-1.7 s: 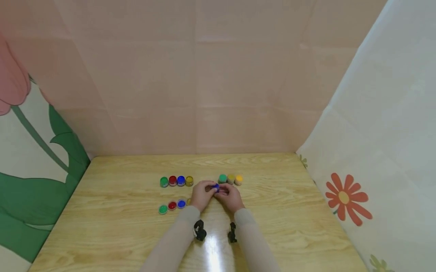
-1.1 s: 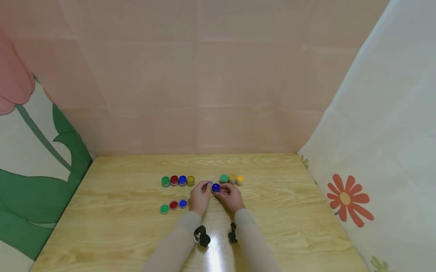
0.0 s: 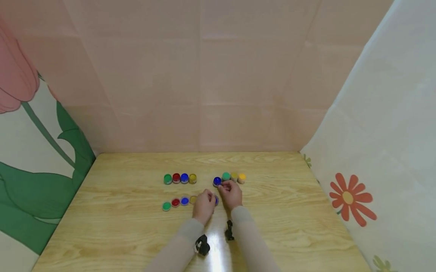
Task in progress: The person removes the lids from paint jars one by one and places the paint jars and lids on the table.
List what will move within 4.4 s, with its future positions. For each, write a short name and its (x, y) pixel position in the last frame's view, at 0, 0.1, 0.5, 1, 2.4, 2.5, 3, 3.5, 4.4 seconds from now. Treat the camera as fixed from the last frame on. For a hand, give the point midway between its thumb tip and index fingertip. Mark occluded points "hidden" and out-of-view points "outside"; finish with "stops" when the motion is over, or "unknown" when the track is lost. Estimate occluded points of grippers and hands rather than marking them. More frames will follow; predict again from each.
green paint jar: (226, 178) (226, 178) (226, 178) (226, 178) (227, 179) (227, 180) (227, 187) stops
green jar lid: (226, 175) (226, 175) (226, 175) (226, 175) (227, 178) (227, 177) (227, 186) stops
left hand: (226, 196) (226, 196) (227, 196) (226, 196) (237, 180) (236, 181) (236, 188) (237, 188) (241, 187)

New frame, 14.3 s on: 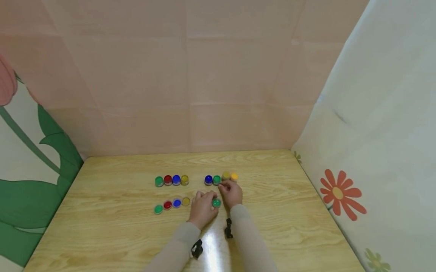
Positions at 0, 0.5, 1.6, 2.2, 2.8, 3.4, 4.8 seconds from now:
ochre paint jar: (226, 177) (226, 177) (228, 176) (227, 184) (227, 187) stops
ochre jar lid: (226, 175) (226, 175) (228, 174) (227, 183) (227, 185) stops
left hand: (229, 203) (229, 201) (238, 182) (236, 186) stops
right hand: (231, 185) (232, 186) (240, 177) (237, 185) (239, 189) stops

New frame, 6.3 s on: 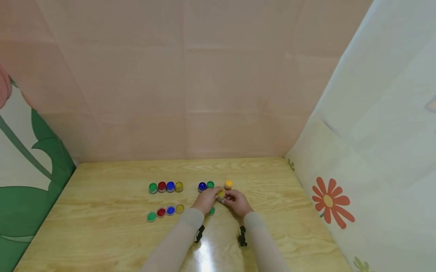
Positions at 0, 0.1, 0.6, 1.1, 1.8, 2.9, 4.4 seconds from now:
ochre jar lid: (221, 194) (221, 194) (221, 193) (221, 193) (221, 193) (221, 194) (219, 212)
left hand: (232, 192) (232, 192) (231, 192) (232, 192) (231, 192) (234, 192) (232, 211)

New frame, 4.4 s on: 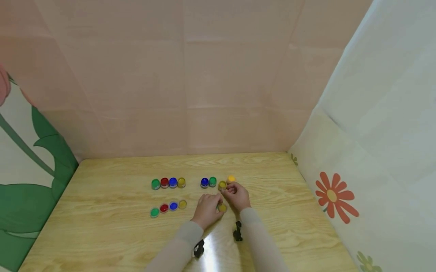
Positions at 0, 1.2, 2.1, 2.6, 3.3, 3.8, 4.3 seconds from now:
bright yellow paint jar: (232, 179) (232, 179) (232, 181) (232, 190) (230, 195) stops
left hand: (235, 207) (234, 204) (244, 187) (240, 189) stops
right hand: (236, 190) (238, 189) (247, 182) (246, 191) (243, 196) stops

